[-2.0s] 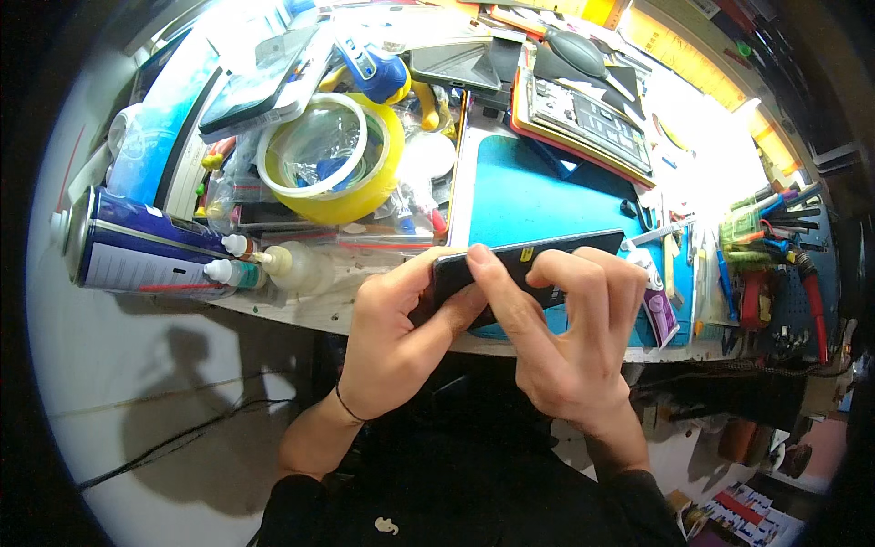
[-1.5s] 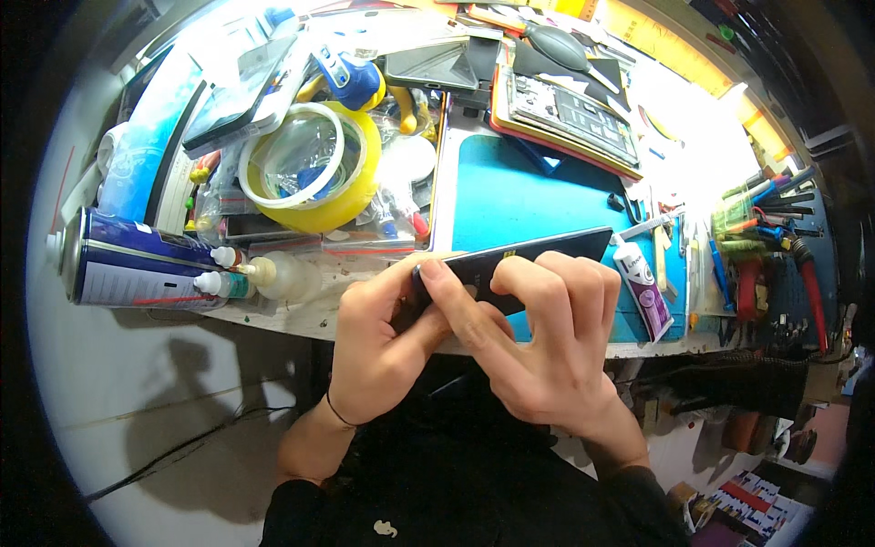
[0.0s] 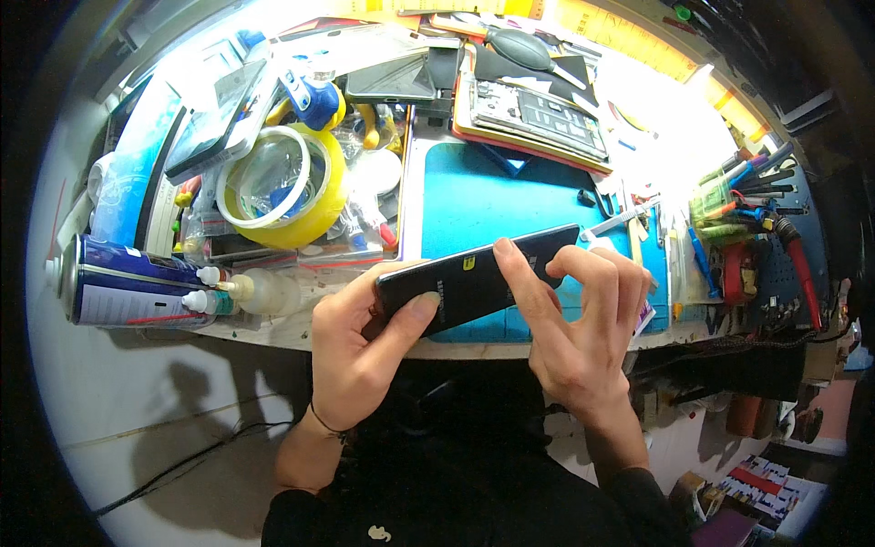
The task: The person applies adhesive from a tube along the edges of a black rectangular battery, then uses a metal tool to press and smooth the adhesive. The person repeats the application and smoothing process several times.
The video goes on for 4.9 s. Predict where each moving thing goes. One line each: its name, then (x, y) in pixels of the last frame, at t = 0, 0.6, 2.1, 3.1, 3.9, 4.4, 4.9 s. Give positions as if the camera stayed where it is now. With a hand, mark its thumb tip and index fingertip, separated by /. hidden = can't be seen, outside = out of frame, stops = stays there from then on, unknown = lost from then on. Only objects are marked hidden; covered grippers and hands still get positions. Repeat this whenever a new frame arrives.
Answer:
black smartphone with printed screen film: (480, 280) (477, 280) (471, 278) (473, 278) (475, 297) (499, 326) (514, 324)
left hand: (426, 299)/(430, 272) (427, 297)/(431, 273) (414, 299)/(414, 271) (418, 301)/(418, 272) (386, 301)/(396, 266) (413, 342)/(422, 308) (549, 305)/(536, 282)
right hand: (537, 291)/(508, 247) (540, 290)/(510, 248) (598, 274)/(572, 228) (561, 283)/(544, 244) (553, 273)/(535, 236) (581, 287)/(556, 275) (621, 295)/(651, 269)

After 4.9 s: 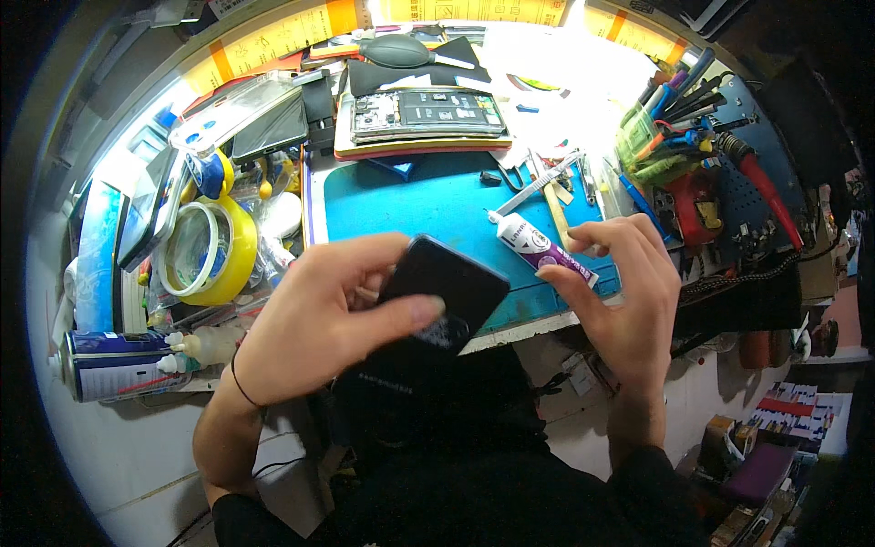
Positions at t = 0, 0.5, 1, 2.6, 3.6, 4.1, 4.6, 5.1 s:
black smartphone with printed screen film: (417, 328) (430, 318) (420, 317) (420, 319) (421, 319) (420, 318) (427, 304) (408, 257)
white and purple adhesive tube: (544, 252) (604, 224) (582, 249) (555, 282) (558, 287) (563, 291) (575, 272) (518, 250)
left hand: (443, 304)/(437, 281) (452, 261)/(452, 287) (448, 265)/(457, 278) (449, 272)/(452, 282) (450, 270)/(443, 288) (449, 268)/(448, 282) (432, 250)/(427, 270) (394, 204)/(386, 201)
right hand: (547, 270)/(575, 234) (629, 224)/(598, 199) (569, 283)/(568, 221) (545, 291)/(549, 247) (554, 295)/(552, 255) (556, 298)/(556, 260) (577, 293)/(586, 238) (522, 275)/(535, 224)

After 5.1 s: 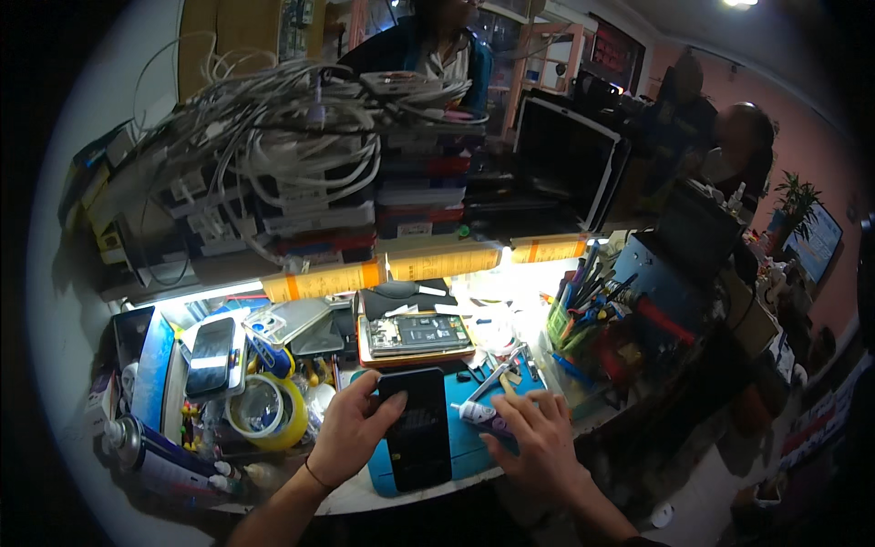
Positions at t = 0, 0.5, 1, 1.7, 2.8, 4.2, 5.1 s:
white and purple adhesive tube: (489, 420) hidden hidden hidden hidden (456, 405) (456, 405)
right hand: (493, 435)/(496, 399) (441, 418)/(421, 381) (426, 415)/(407, 374) (421, 423)/(389, 378) (419, 414)/(382, 381) (425, 408)/(382, 384) (443, 413)/(400, 378)

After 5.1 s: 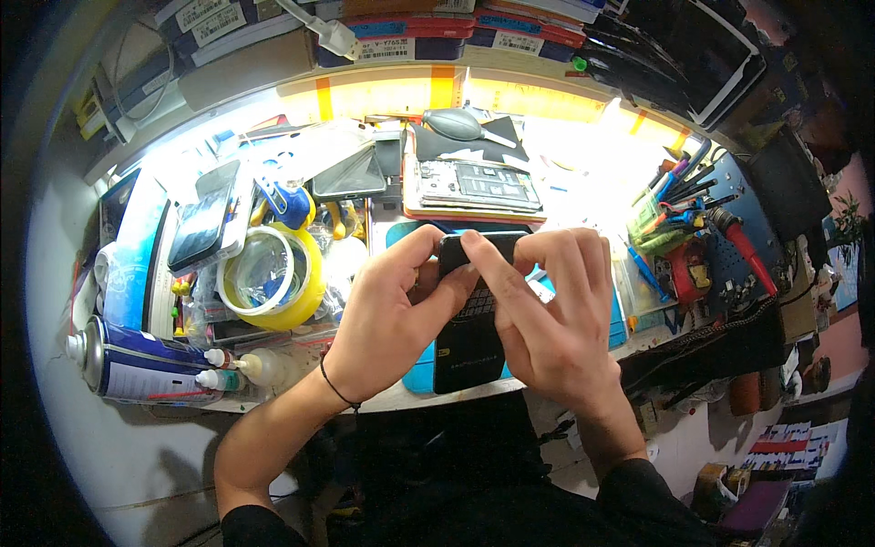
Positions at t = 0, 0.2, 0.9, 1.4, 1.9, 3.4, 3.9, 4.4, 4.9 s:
black smartphone with printed screen film: (474, 313) (471, 315) (470, 315) (472, 315) (471, 307) (456, 335) stops
white and purple adhesive tube: (551, 291) (551, 291) (551, 291) (551, 291) (551, 291) (590, 290) (582, 309) (577, 312) (580, 317)
left hand: (467, 277)/(455, 268) (467, 275)/(455, 266) (463, 273)/(447, 272) (466, 275)/(455, 267) (461, 267)/(448, 267) (498, 304)/(484, 298) stops
right hand: (512, 294)/(468, 237) (498, 296)/(451, 238) (493, 301)/(446, 243) (508, 287)/(470, 234) (546, 277)/(516, 230) (596, 306)/(594, 259) (611, 316)/(587, 280) (602, 318)/(580, 292) (598, 323)/(583, 295)

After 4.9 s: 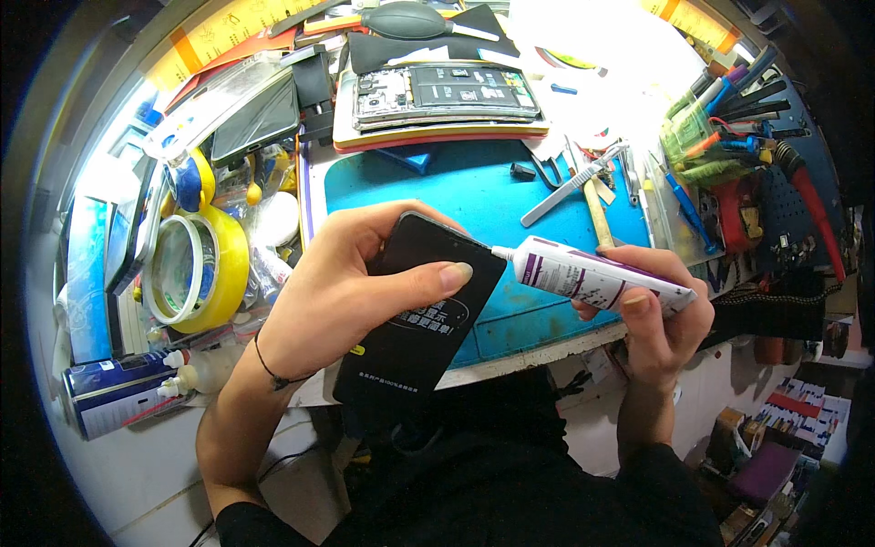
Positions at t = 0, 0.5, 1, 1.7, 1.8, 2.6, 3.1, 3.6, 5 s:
black smartphone with printed screen film: (417, 315) (417, 313) (417, 313) (417, 312) (416, 314) (415, 314) (410, 309) (377, 284) (393, 261)
white and purple adhesive tube: (597, 279) (607, 290) (603, 282) (603, 285) (603, 288) (606, 287) (657, 240) (512, 162) (461, 179)
right hand: (623, 293)/(604, 244) (638, 307)/(616, 253) (630, 301)/(611, 246) (629, 305)/(612, 250) (629, 307)/(613, 252) (635, 306)/(614, 254) (697, 300)/(677, 209) (514, 212)/(551, 119) (472, 189)/(410, 120)

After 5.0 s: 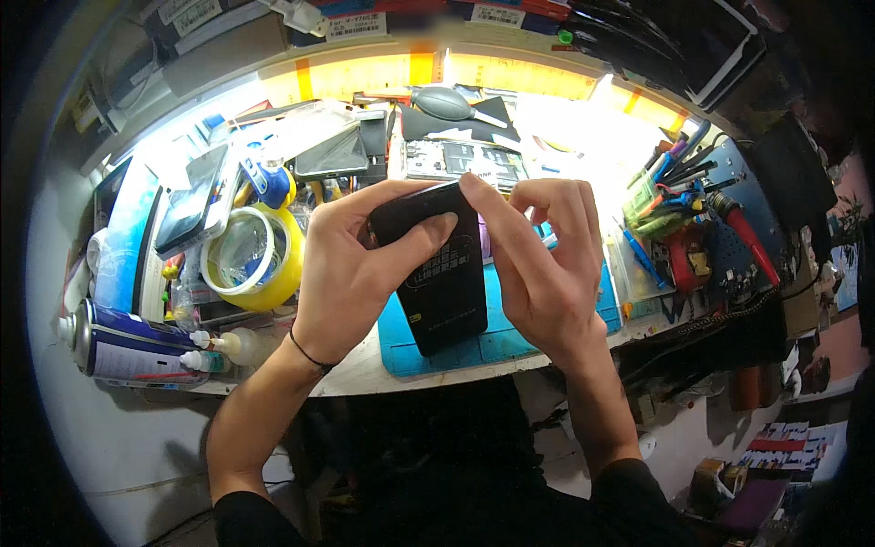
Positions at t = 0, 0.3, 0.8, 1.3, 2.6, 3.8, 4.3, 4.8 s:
left hand: (445, 224)/(449, 198) (441, 224)/(446, 198) (439, 227)/(446, 199) (440, 229)/(444, 199) (430, 230)/(433, 206) (433, 229)/(440, 201) stops
right hand: (490, 228)/(468, 178) (486, 235)/(442, 191) (489, 229)/(452, 182) (493, 228)/(462, 178) (468, 241)/(452, 188) (476, 231)/(453, 181) (488, 232)/(466, 181) (514, 225)/(507, 173)

